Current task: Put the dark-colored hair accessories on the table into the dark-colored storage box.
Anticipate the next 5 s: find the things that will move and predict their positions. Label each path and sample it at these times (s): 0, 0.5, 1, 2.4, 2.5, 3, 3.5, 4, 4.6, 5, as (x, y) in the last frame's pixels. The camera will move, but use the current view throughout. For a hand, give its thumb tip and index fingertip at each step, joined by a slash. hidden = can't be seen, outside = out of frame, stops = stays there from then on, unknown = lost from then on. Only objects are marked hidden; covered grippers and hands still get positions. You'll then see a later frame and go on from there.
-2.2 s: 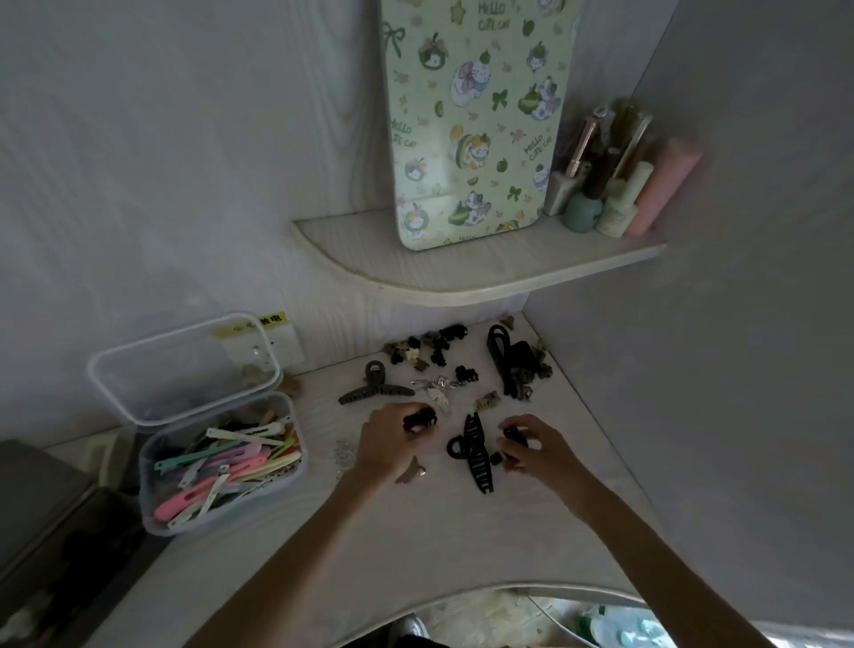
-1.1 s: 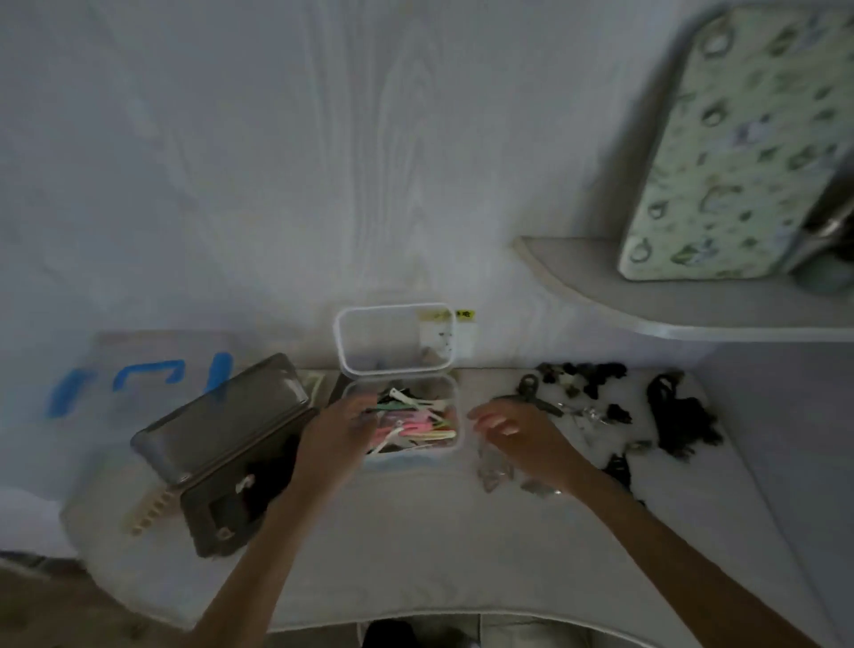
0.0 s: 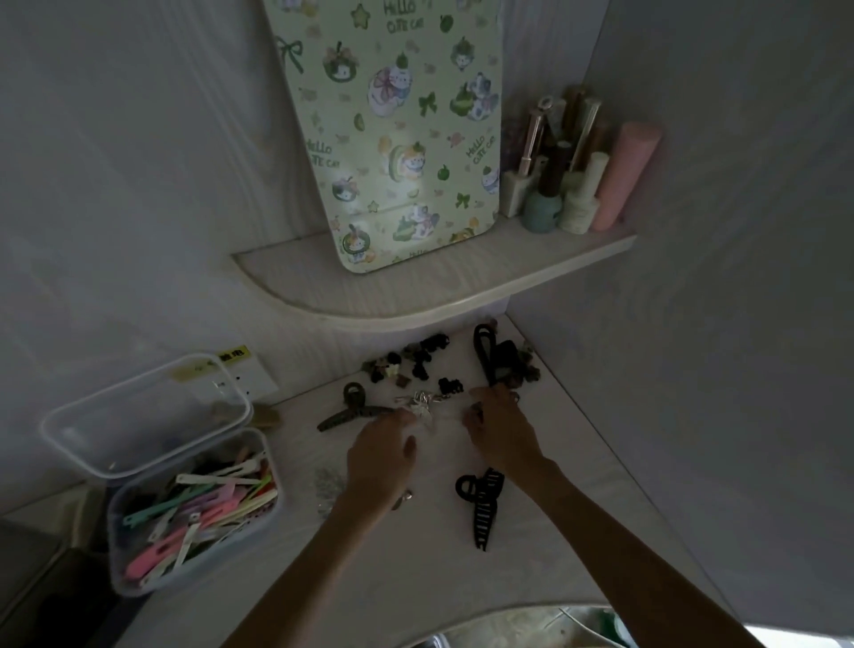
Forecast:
bunch of small dark clips: (476, 412) (481, 437) (491, 433) hidden hidden hidden hidden hidden hidden hidden
bunch of small dark clips: (419, 370) (452, 384) (439, 402) hidden hidden hidden hidden hidden hidden hidden
bunch of small black and cream clips: (387, 369) (387, 369) (387, 369) (387, 369) (387, 369) (387, 369) (407, 371) (459, 407) (460, 413) (394, 405)
bunch of small dark clips: hidden hidden hidden (441, 428) (441, 428) (441, 428) (513, 414) (509, 400) (505, 426) (459, 421)
left hand: (413, 427)/(415, 412) (459, 382)/(460, 357) (446, 402)/(444, 387) outside outside (374, 398)/(388, 397) (415, 381)/(410, 366) (468, 419)/(455, 409) (473, 419)/(463, 403) (403, 400)/(404, 403)
right hand: (467, 407)/(471, 389) (473, 437)/(466, 433) (479, 443)/(471, 433) (47, 540)/(44, 579) (86, 522)/(65, 562) (441, 419)/(439, 409) (508, 408)/(503, 404) (497, 406)/(500, 388) (490, 432)/(493, 421) (454, 415)/(444, 409)

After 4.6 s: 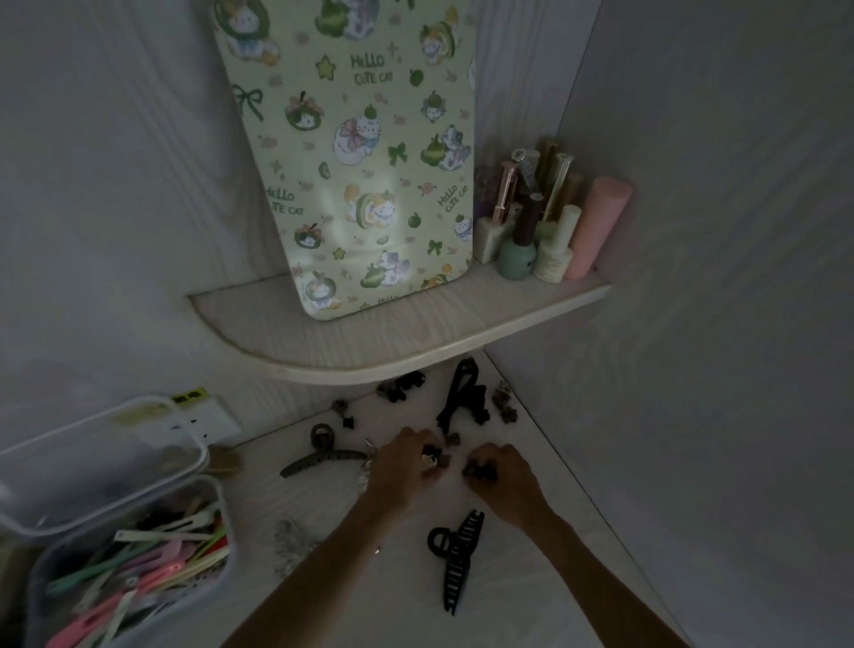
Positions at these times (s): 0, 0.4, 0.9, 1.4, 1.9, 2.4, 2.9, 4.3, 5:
bunch of small black and cream clips: (434, 456) (363, 450) outside hidden hidden hidden hidden hidden hidden
bunch of small dark clips: (480, 470) (430, 469) outside hidden hidden hidden hidden hidden hidden
bunch of small dark clips: (391, 390) (391, 390) (391, 390) (391, 390) (391, 390) (391, 390) (391, 390) (166, 541) hidden
bunch of small dark clips: hidden hidden hidden (453, 443) (453, 443) (458, 447) (459, 462) (258, 523) hidden
left hand: (447, 462)/(438, 445) (372, 445)/(373, 448) outside outside (374, 500)/(395, 496) (344, 516)/(350, 508) (382, 427)/(386, 414) (151, 531)/(163, 541) outside
right hand: (464, 476)/(468, 464) (425, 462)/(415, 455) outside (74, 574)/(46, 613) (449, 457)/(442, 455) (459, 457)/(454, 455) (460, 460)/(449, 454) (254, 505)/(230, 527) (46, 634)/outside

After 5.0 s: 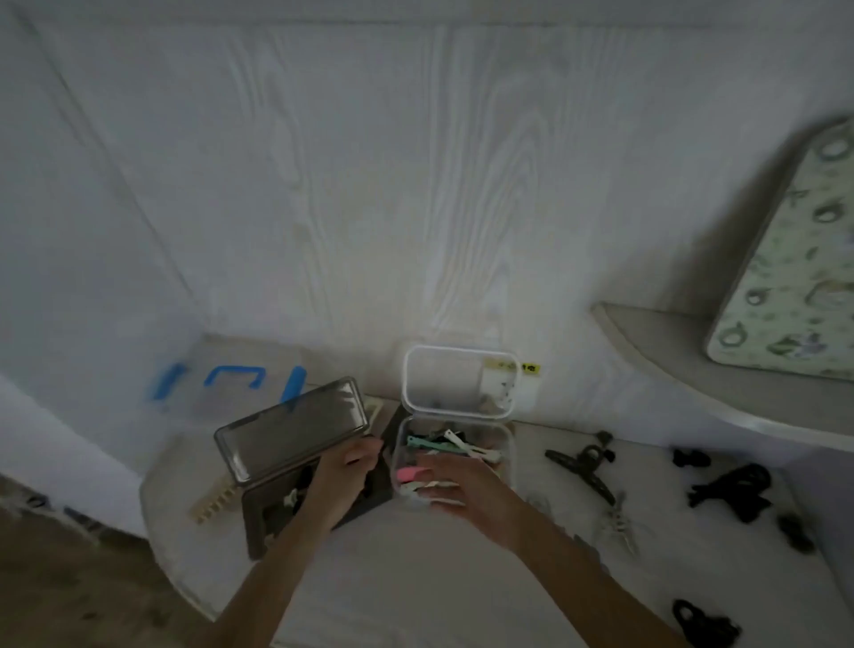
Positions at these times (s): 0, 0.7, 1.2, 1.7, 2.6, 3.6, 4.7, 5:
large olive-brown looped claw clip: (583, 468) (581, 485) (546, 502) stops
large black looped claw clip: (731, 489) (731, 489) (731, 489) (731, 489) (731, 489) (754, 481) (659, 478) (659, 478)
small dark hair clips: (606, 445) (606, 445) (626, 483) (815, 599) (362, 468) hidden hidden hidden
small black hair clips: (690, 458) (690, 458) (690, 458) (569, 464) (304, 477) hidden hidden hidden
bunch of small brown clips: (795, 532) (795, 532) (795, 532) (795, 532) hidden (796, 527) (806, 601) (751, 558)
left hand: (372, 458)/(385, 449) (587, 472)/(582, 466) (604, 430)/(610, 430) (667, 498)/(685, 475) (312, 463)/(319, 465) (702, 510)/(739, 487) (742, 481)/(751, 476) (735, 483)/(740, 481)
right hand: (428, 463)/(415, 466) (617, 461)/(625, 448) (620, 477)/(625, 481) (812, 573)/(809, 567) (354, 444)/(338, 441) (790, 567)/(809, 524) (805, 577)/(792, 571) (761, 538)/(742, 541)

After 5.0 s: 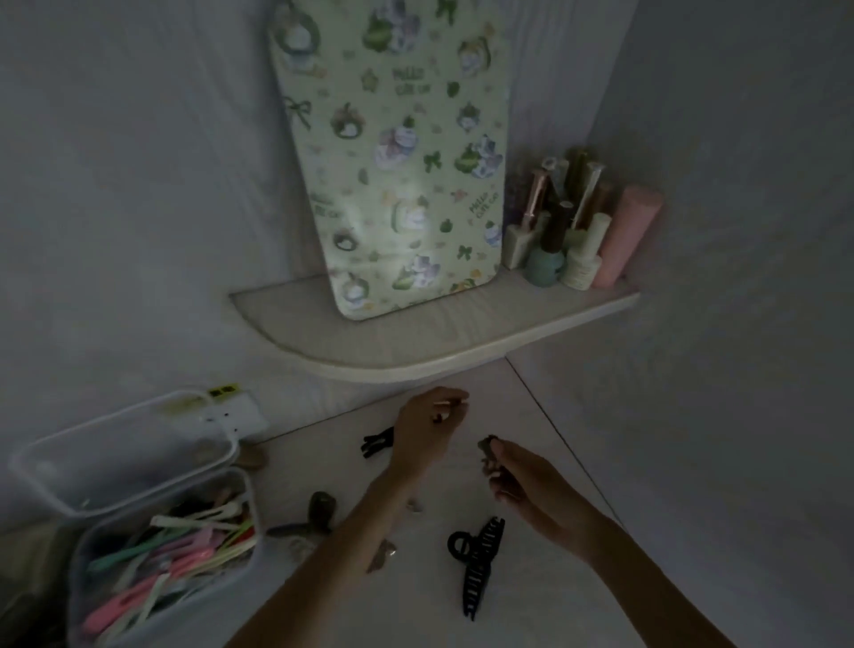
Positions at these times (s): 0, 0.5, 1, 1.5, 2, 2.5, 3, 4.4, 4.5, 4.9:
dark translucent hinged storage box: outside outside outside outside outside outside outside (80, 611) (126, 561) (126, 536)
clear hinged box of colorful clips: (164, 559) (164, 559) (179, 544) (267, 509) (373, 461) stops
bunch of small brown clips: (494, 461) outside hidden hidden hidden hidden hidden hidden hidden hidden
small dark hair clip: (448, 408) outside outside hidden hidden hidden hidden hidden hidden hidden
small cream claw clip: hidden hidden hidden (157, 515) (157, 515) (157, 515) (168, 540) (67, 621) (116, 562) (118, 512)
small brown hair clips: hidden hidden hidden (181, 499) (181, 499) (181, 499) (192, 519) hidden hidden hidden
left hand: (463, 403)/(468, 398) outside outside (184, 547)/(186, 535) (230, 518)/(244, 485) (129, 544)/(109, 494) (186, 557)/(176, 524) outside outside (28, 594)/(34, 568)
right hand: (489, 445)/(478, 455) (81, 639)/(45, 639) (96, 622)/(80, 587) (278, 517)/(307, 502) (316, 501)/(278, 470) (220, 489)/(210, 461) (204, 532)/(182, 510) (180, 612)/(180, 604) (213, 564)/(210, 560) (170, 541)/(151, 541)

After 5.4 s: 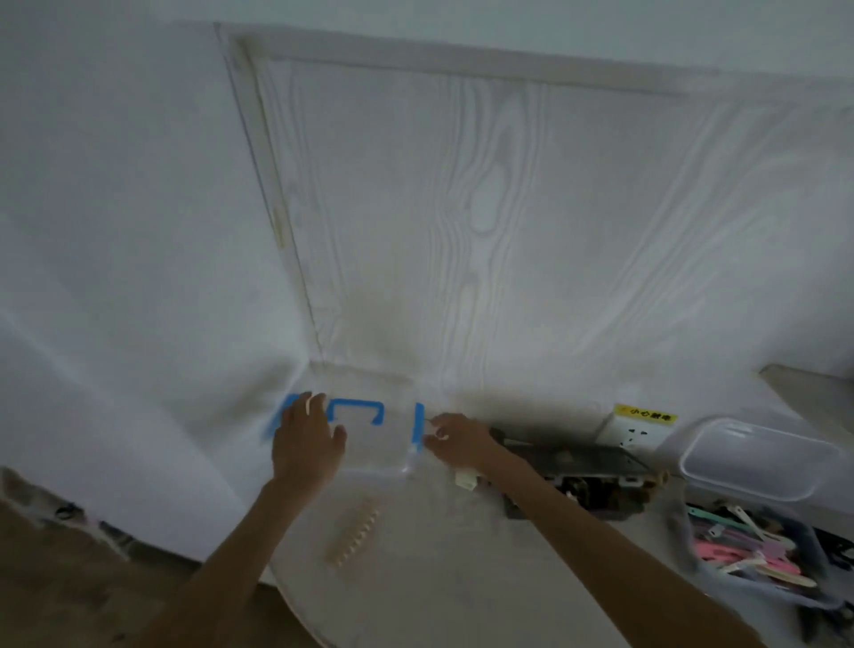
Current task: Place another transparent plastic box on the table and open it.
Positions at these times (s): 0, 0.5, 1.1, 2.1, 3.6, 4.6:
transparent box with blue latches: (350, 430) (377, 443) (476, 520) (547, 492) (562, 509) (551, 503)
transparent lid with blue handle: (354, 412) (378, 421) (481, 484) (543, 463) (555, 484) (564, 459)
left hand: (338, 423)/(320, 394) (324, 433)/(303, 430) (415, 472)/(405, 471) (481, 474)/(477, 473) (474, 459)/(456, 485) (597, 526)/(602, 465)
right hand: (421, 434)/(432, 424) (473, 460)/(469, 497) (586, 445)/(573, 431) (654, 490)/(633, 500) (648, 513)/(637, 514) (636, 510)/(627, 511)

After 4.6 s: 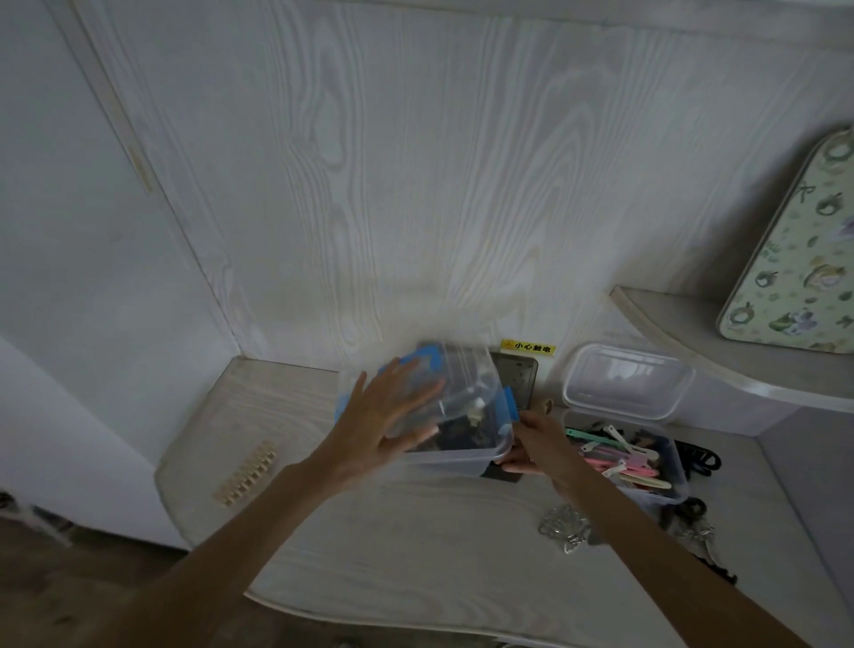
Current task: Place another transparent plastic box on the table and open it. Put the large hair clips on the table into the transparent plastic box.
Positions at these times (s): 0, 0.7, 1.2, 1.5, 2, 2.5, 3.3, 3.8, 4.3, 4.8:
transparent box with blue latches: (430, 428) (424, 424) (335, 494) (330, 500) (374, 513) (372, 512) (303, 480) stops
transparent lid with blue handle: (420, 377) (248, 406) (236, 409) stops
beige toothed claw clip: (247, 474) (247, 474) (230, 490) (257, 457) (270, 461) (249, 422) (292, 483) stops
cream rectangular claw clip: hidden hidden (369, 400) (369, 400) (369, 400) (369, 400) (369, 400) (374, 398) (299, 374) hidden
dark rectangular claw clip: hidden (391, 396) (391, 396) (391, 396) (391, 396) (391, 396) (391, 396) (391, 395) (376, 356) (306, 451)
left hand: (435, 426)/(447, 376) (280, 422)/(255, 390) (228, 502)/(230, 480) (239, 532)/(250, 465) (256, 497)/(260, 477) (258, 436)/(242, 409) (259, 434)/(244, 405) (363, 387)/(357, 388) (279, 361)/(285, 363) (259, 463)/(256, 450)
right hand: (504, 427)/(495, 428) (503, 427)/(492, 422) (427, 469)/(414, 468) (416, 491)/(405, 486) (460, 499)/(452, 496) (455, 494)/(444, 483) (388, 417)/(392, 418) (383, 388)/(404, 371) (366, 361)/(370, 323) (316, 455)/(313, 441)

